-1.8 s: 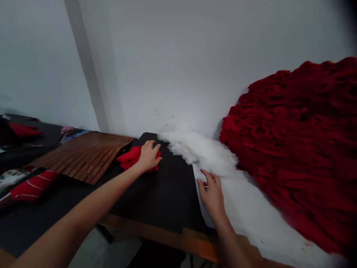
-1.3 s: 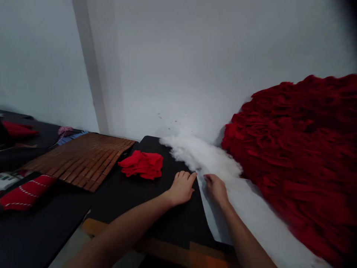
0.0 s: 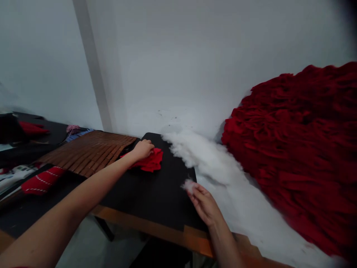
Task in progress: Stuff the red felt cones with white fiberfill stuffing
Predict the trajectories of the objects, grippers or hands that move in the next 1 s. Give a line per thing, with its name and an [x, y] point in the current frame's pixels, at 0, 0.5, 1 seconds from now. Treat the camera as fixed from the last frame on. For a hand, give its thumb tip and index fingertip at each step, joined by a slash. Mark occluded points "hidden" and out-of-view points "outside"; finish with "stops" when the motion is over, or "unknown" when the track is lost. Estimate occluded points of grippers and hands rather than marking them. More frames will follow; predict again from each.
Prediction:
red felt cone: hidden [195, 168] [198, 177]
small white fiberfill tuft: [189, 185] [193, 178] hidden
left hand: [152, 150]/[152, 152] [192, 173]/[194, 174] [195, 180]/[190, 182]
right hand: [192, 188]/[192, 185] [197, 182]/[190, 177] [200, 178]/[200, 175]

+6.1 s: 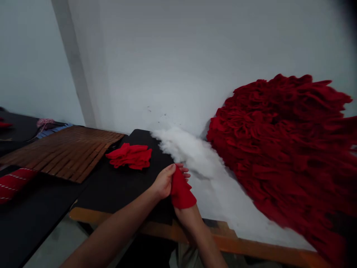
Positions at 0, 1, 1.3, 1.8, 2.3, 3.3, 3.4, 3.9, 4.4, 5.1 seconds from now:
red felt cone: [181, 189] [182, 187] [181, 188] [184, 183] [182, 186] [181, 181] [180, 181] [173, 188] [174, 192] [174, 192]
left hand: [176, 164]/[180, 165] [180, 167]/[185, 168] [179, 166]/[182, 166] [182, 170]/[184, 166] [179, 166]/[181, 168] [174, 162]/[176, 162] [176, 164]/[176, 166] [171, 177]/[167, 164] [196, 173]/[203, 167] [191, 186]/[199, 167]
right hand: [173, 194]/[171, 178] [173, 193]/[174, 174] [171, 197]/[170, 183] [187, 182]/[181, 175] [186, 188]/[181, 180] [188, 181]/[183, 177] [185, 179]/[181, 177] [190, 168]/[193, 163] [200, 172]/[196, 171] [238, 191]/[238, 184]

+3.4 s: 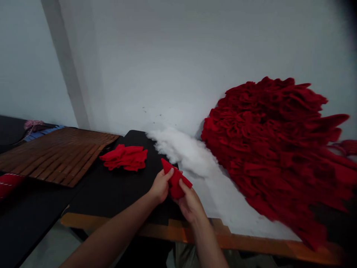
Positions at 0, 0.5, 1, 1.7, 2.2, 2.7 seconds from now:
red felt cone: [176, 181] [169, 188] [170, 192] [170, 192] [171, 192] [170, 188]
white fiberfill tuft: hidden hidden hidden [225, 191] [194, 215] hidden
left hand: [171, 165]/[172, 166] [166, 178]/[163, 164] [191, 172]/[198, 167] [186, 185]/[194, 167] [172, 183]/[173, 186] [191, 214]/[197, 211]
right hand: [181, 179]/[176, 177] [186, 168]/[188, 163] [195, 171]/[191, 170] [230, 188]/[231, 182] [198, 212]/[198, 203] [183, 196]/[179, 192]

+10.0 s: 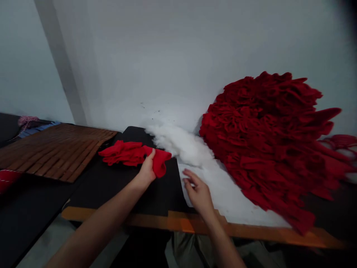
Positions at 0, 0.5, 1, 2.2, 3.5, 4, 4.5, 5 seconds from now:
red felt cone: [160, 161] [178, 160] [182, 164] [181, 165] [184, 168] [187, 169] [186, 168] [192, 173]
large white fiberfill tuft: hidden hidden [222, 183] hidden [179, 177] [185, 175] [186, 182] [187, 189]
left hand: [157, 151]/[161, 154] [176, 151]/[180, 153] [180, 152]/[185, 156] [180, 164]/[175, 161] [172, 173]/[175, 167] [180, 178]/[180, 169] [175, 180]/[180, 172] [183, 180]/[185, 175]
right hand: [185, 178]/[181, 170] [183, 163]/[179, 164] [218, 187]/[217, 183] [184, 174]/[181, 174] [186, 178]/[188, 167] [187, 180]/[195, 170] [189, 182]/[188, 179] [193, 184]/[196, 174]

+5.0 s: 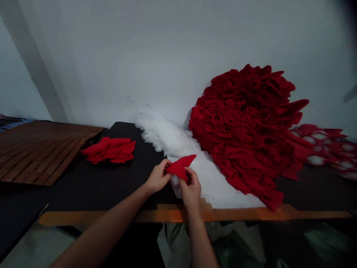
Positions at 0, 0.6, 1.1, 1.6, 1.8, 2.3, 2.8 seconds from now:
red felt cone: [181, 167] [178, 170] [178, 166] [170, 166] [167, 168] stops
large white fiberfill tuft: [176, 182] [174, 187] [177, 182] [174, 178] [172, 175] hidden hidden
left hand: [171, 174]/[174, 168] [166, 176]/[173, 169] [172, 175]/[173, 171] [166, 157]/[173, 164] [164, 160]/[170, 161] [161, 156]/[167, 156] [167, 162]/[169, 155]
right hand: [181, 177]/[184, 167] [179, 175]/[182, 166] [181, 175]/[184, 168] [180, 178]/[180, 175] [178, 174]/[179, 172] [166, 182]/[161, 169] [164, 180]/[162, 166]

